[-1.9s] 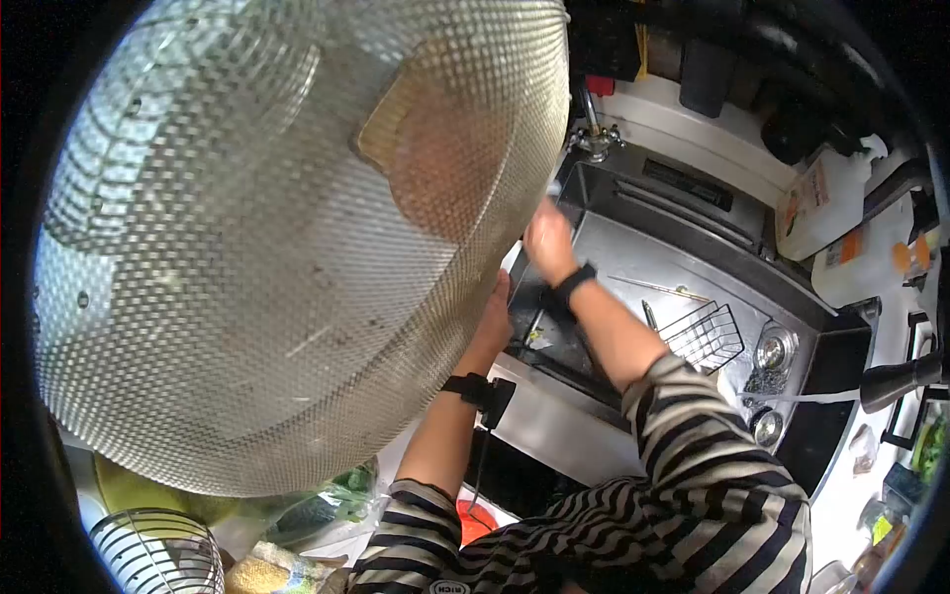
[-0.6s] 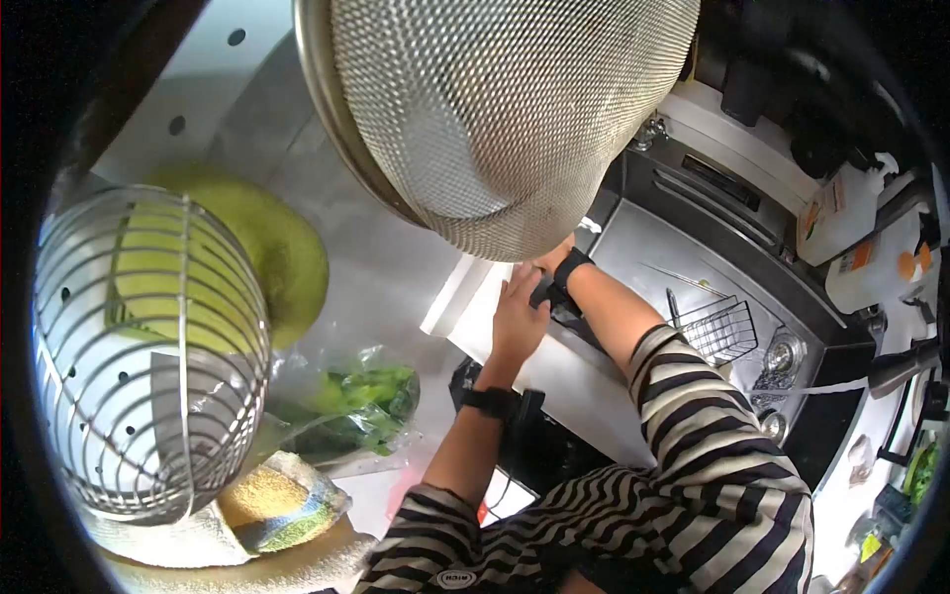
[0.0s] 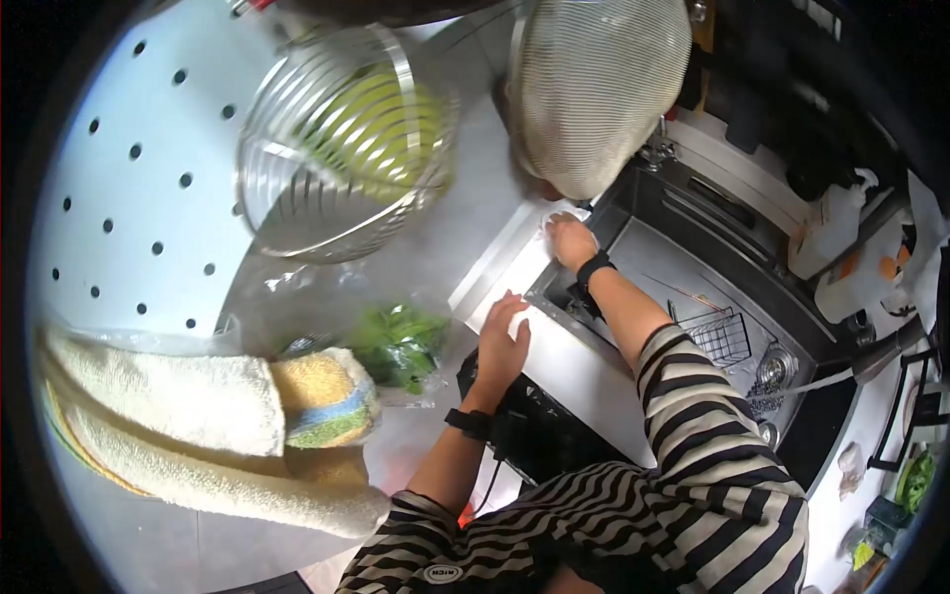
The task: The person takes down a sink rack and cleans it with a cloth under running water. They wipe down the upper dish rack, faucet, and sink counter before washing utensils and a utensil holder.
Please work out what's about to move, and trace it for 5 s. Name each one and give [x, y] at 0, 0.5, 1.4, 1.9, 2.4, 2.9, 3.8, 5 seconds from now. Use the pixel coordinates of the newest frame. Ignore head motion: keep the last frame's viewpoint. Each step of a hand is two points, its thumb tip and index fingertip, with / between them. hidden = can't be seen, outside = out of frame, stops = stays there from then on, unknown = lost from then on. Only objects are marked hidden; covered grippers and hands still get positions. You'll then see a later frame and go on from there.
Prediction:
small white wiping cloth: [555, 220] [522, 208] [543, 281] [614, 387] [530, 249] [511, 354] hidden hidden
left hand: [522, 322]/[526, 307] [508, 349]/[511, 337] [466, 386]/[469, 380] [500, 376]/[505, 372] [477, 398]/[479, 394] [485, 379]/[489, 374] [508, 371]/[514, 363] [552, 434]/[560, 427]
right hand: [551, 234]/[544, 228] [528, 209]/[524, 203] [531, 280]/[513, 272] [635, 381]/[615, 392] [537, 249]/[530, 235] [522, 352]/[504, 353] [526, 356]/[541, 327] [629, 442]/[636, 414]

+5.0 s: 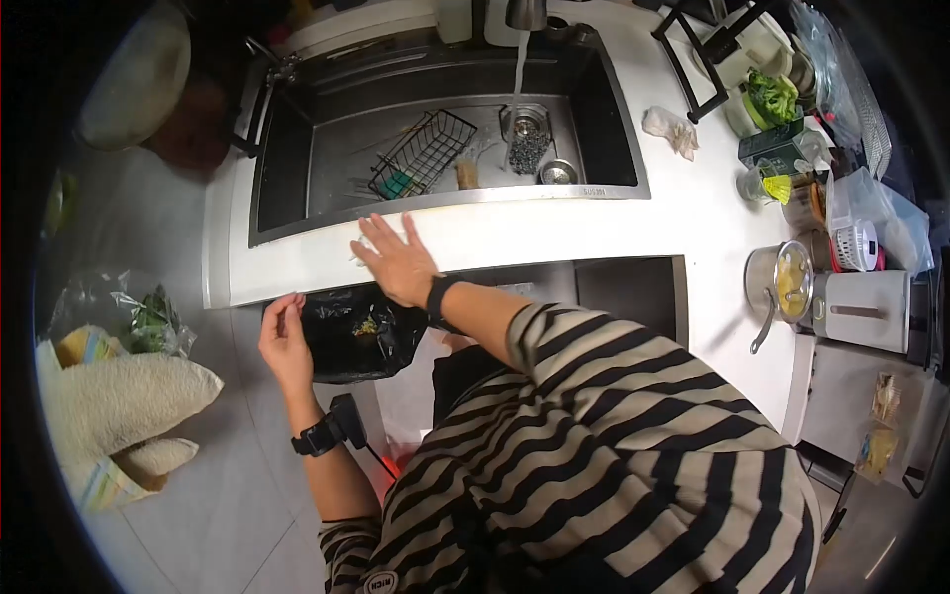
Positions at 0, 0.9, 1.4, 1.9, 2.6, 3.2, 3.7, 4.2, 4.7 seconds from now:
small white wiping cloth: hidden [699, 186] [569, 182] [435, 195] hidden hidden hidden hidden hidden
thin metal chopsticks: [380, 141] [380, 141] [380, 141] [380, 141] [380, 141] [380, 141] [380, 141] [405, 131] [483, 55]
left hand: [291, 305]/[294, 295] [448, 200]/[454, 194] [466, 177]/[473, 174] [412, 217]/[411, 207] [334, 310]/[289, 308] [496, 62]/[518, 67] [389, 140]/[387, 144] [392, 136]/[392, 139] [480, 88]/[481, 85]
right hand: [381, 263]/[364, 237] [699, 193]/[698, 186] [655, 203]/[681, 193] [428, 172]/[436, 175] [506, 120]/[491, 123] [509, 49]/[509, 65] [562, 95]/[566, 105] [543, 115]/[546, 121] [497, 70]/[497, 64]

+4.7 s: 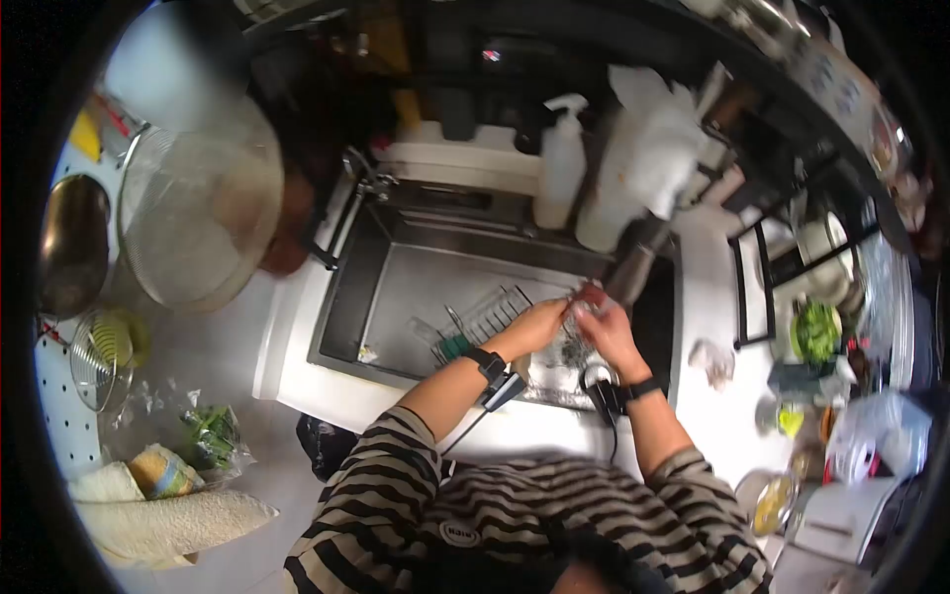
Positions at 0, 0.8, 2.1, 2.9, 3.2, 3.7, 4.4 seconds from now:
thin metal chopsticks: [572, 301] [576, 346] [582, 342] [579, 346] [596, 320] [587, 302] hidden
left hand: [559, 313]/[559, 307] [541, 298]/[553, 305] [576, 279]/[585, 296] [576, 331]/[584, 336] [589, 291]/[597, 293] [582, 250]/[590, 256] [583, 279]/[595, 288]
right hand: [579, 312]/[580, 297] [608, 362]/[597, 352] [647, 172]/[635, 175] [591, 300]/[583, 320] [592, 305]/[587, 324] [591, 323]/[586, 330] [586, 296]/[568, 295]

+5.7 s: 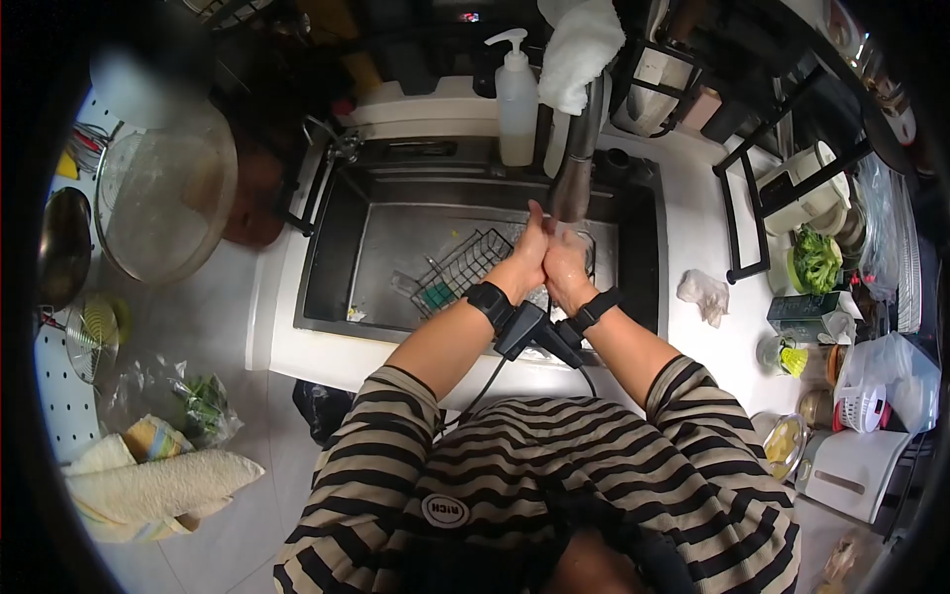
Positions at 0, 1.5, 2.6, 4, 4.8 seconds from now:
black utensil holder: hidden [307, 78] hidden [444, 228] [530, 303]
bunch of chopsticks, gold spoon and brush: hidden [289, 30] hidden [369, 147] [389, 229]
left hand: [532, 204]/[564, 220] [550, 271]/[551, 264] [307, 30]/[278, 39] [415, 159]/[405, 144] [352, 196]/[350, 197]
right hand: [552, 224]/[539, 217] [552, 233]/[549, 233] [580, 245]/[576, 247] [467, 272]/[488, 187] [532, 348]/[558, 269]

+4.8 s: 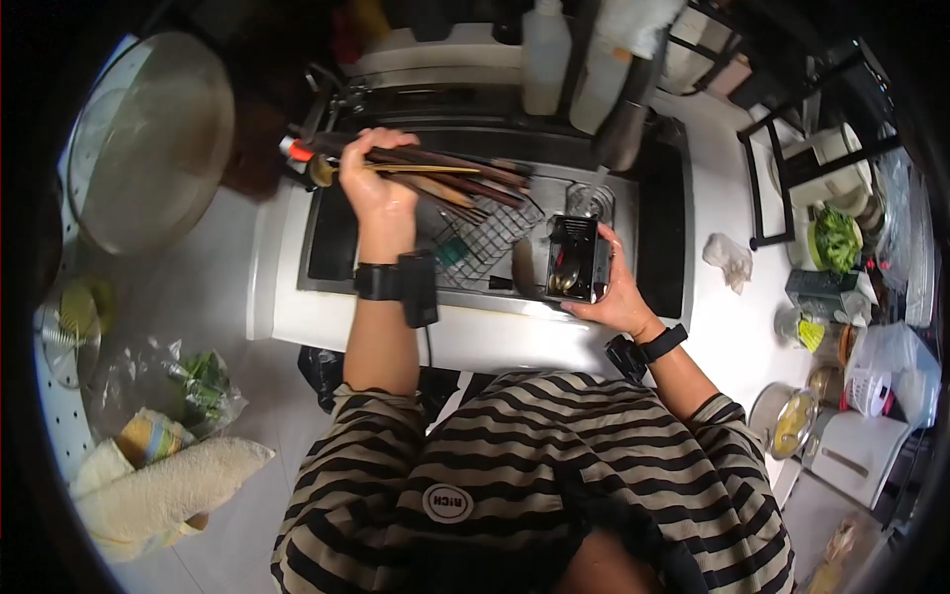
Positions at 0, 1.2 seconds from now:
black utensil holder: [574, 258] [595, 263]
bunch of chopsticks, gold spoon and brush: [416, 172] [420, 216]
left hand: [369, 138]/[366, 140] [393, 180]/[387, 178]
right hand: [568, 307]/[597, 223] [629, 282]/[627, 265]

